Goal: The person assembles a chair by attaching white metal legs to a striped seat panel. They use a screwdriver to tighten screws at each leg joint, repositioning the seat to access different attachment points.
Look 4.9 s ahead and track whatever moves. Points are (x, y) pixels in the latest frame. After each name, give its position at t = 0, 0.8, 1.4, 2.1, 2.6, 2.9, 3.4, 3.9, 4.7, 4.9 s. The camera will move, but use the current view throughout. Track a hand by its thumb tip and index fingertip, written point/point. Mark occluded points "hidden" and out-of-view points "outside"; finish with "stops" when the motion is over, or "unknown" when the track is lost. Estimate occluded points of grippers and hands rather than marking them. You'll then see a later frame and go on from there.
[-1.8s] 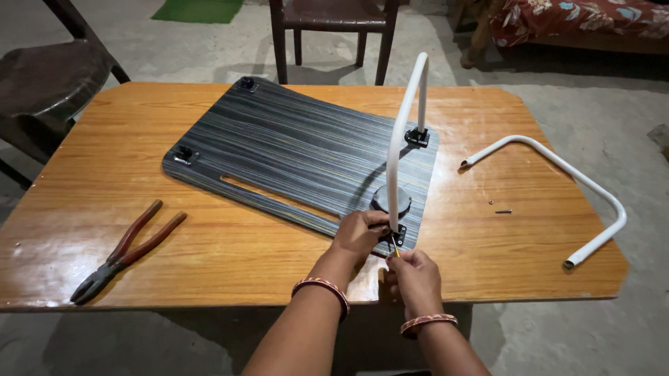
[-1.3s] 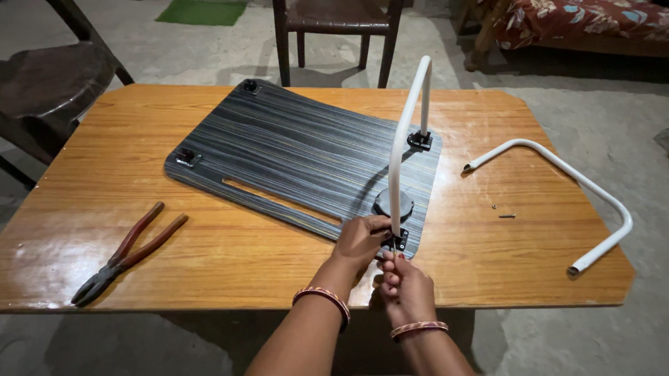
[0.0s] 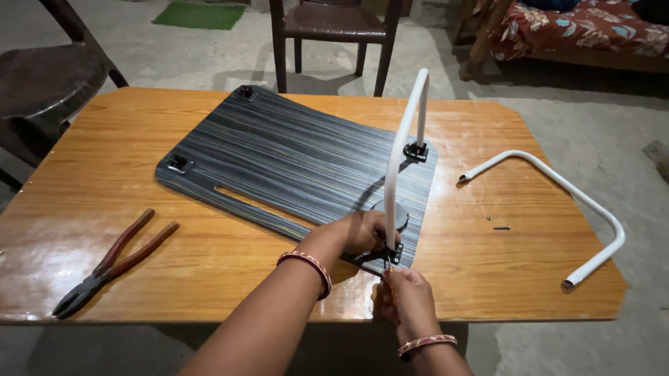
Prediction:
white U-shaped metal leg: (407, 120) (408, 116) (407, 118) (413, 117) (411, 118) (411, 119) (409, 119) (411, 118) (427, 114) (434, 123)
yellow-handled screwdriver: (390, 272) (394, 272) (395, 283) (396, 274) (396, 273) (396, 280) (394, 273) (397, 285) (461, 262) (442, 237)
left hand: (374, 243)/(394, 242) (398, 235)/(397, 238) (396, 236)/(399, 238) (398, 240)/(401, 241) (403, 235)/(398, 241) (404, 233)/(399, 240) (398, 240)/(396, 243) (403, 234)/(398, 243) (391, 211)/(401, 178) (403, 211)/(403, 186)
right hand: (389, 272)/(388, 276) (393, 276)/(396, 278) (398, 271)/(391, 271) (395, 272)/(389, 274) (395, 271)/(387, 278) (397, 269)/(393, 271) (389, 271)/(390, 277) (397, 266)/(393, 269) (446, 244)/(449, 250) (422, 216)/(422, 223)

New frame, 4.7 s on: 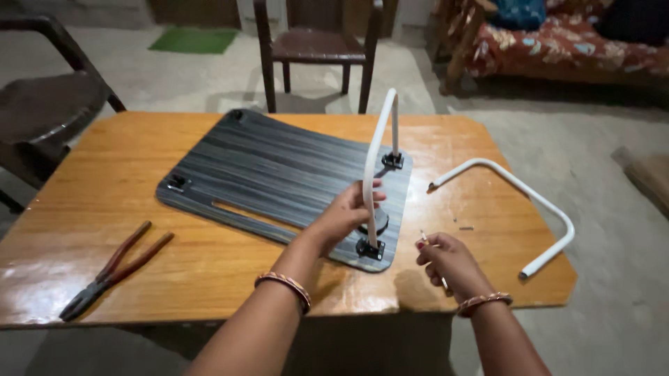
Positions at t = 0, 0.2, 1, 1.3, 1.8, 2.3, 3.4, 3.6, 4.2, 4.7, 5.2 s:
dark striped panel: (290, 186) (290, 186) (299, 184) (298, 189) (319, 194) (324, 189) (289, 202) (289, 202) (289, 202) (289, 202) (310, 195)
white U-shaped metal leg: (379, 131) (387, 140) (409, 124) (412, 124) (433, 122) (441, 121) (369, 142) (369, 142) (369, 142) (369, 142) (386, 113)
white U-shaped metal leg: (530, 192) (530, 192) (530, 192) (530, 192) (530, 192) (548, 187) outside (192, 30) (196, 85) (263, 123) (294, 141)
yellow-handled screwdriver: (434, 261) (414, 238) (411, 201) (419, 202) (507, 206) (554, 256) (413, 52) (345, 101) (283, 164) (253, 172) (304, 191)
left hand: (369, 216)/(378, 186) (380, 215)/(380, 194) (263, 243)/(270, 216) (288, 251)/(280, 227) (332, 242)/(327, 218) (374, 238)/(378, 232) (224, 174)/(225, 172) (171, 175)/(184, 172) (194, 201)/(195, 187) (204, 196)/(211, 189) (199, 224)/(180, 193)
right hand: (420, 245)/(423, 250) (395, 219)/(397, 226) (401, 200)/(412, 194) (410, 198)/(418, 192) (483, 215)/(495, 204) (538, 258)/(575, 260) (365, 64)/(367, 32) (312, 102)/(308, 84) (265, 166)/(265, 173) (243, 140)/(230, 133) (284, 166)/(278, 173)

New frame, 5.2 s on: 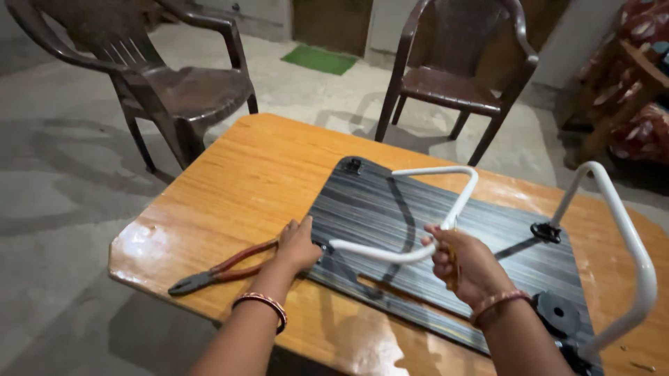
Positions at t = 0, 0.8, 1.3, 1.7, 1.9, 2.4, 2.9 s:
dark striped panel: (444, 261) (457, 280) (461, 285) (450, 277) stops
white U-shaped metal leg: (623, 219) (652, 227) (657, 231) (636, 218) stops
white U-shaped metal leg: (460, 206) (466, 211) (453, 176) (435, 174) (426, 172) (417, 163) (404, 164)
yellow-handled screwdriver: (453, 261) (479, 260) (465, 238) (447, 223) (438, 217) (432, 200) (415, 200)
left hand: (318, 250)/(307, 214) (320, 279)/(330, 255) (322, 285)/(333, 257) (326, 287)/(344, 259) (334, 276)/(350, 263) (341, 282)/(354, 269) (338, 286)/(351, 276)
right hand: (437, 227)/(426, 231) (458, 239)/(452, 239) (439, 219)/(434, 213) (420, 204)/(421, 209) (412, 199)/(412, 205) (403, 187)/(405, 194) (384, 192)/(388, 206)

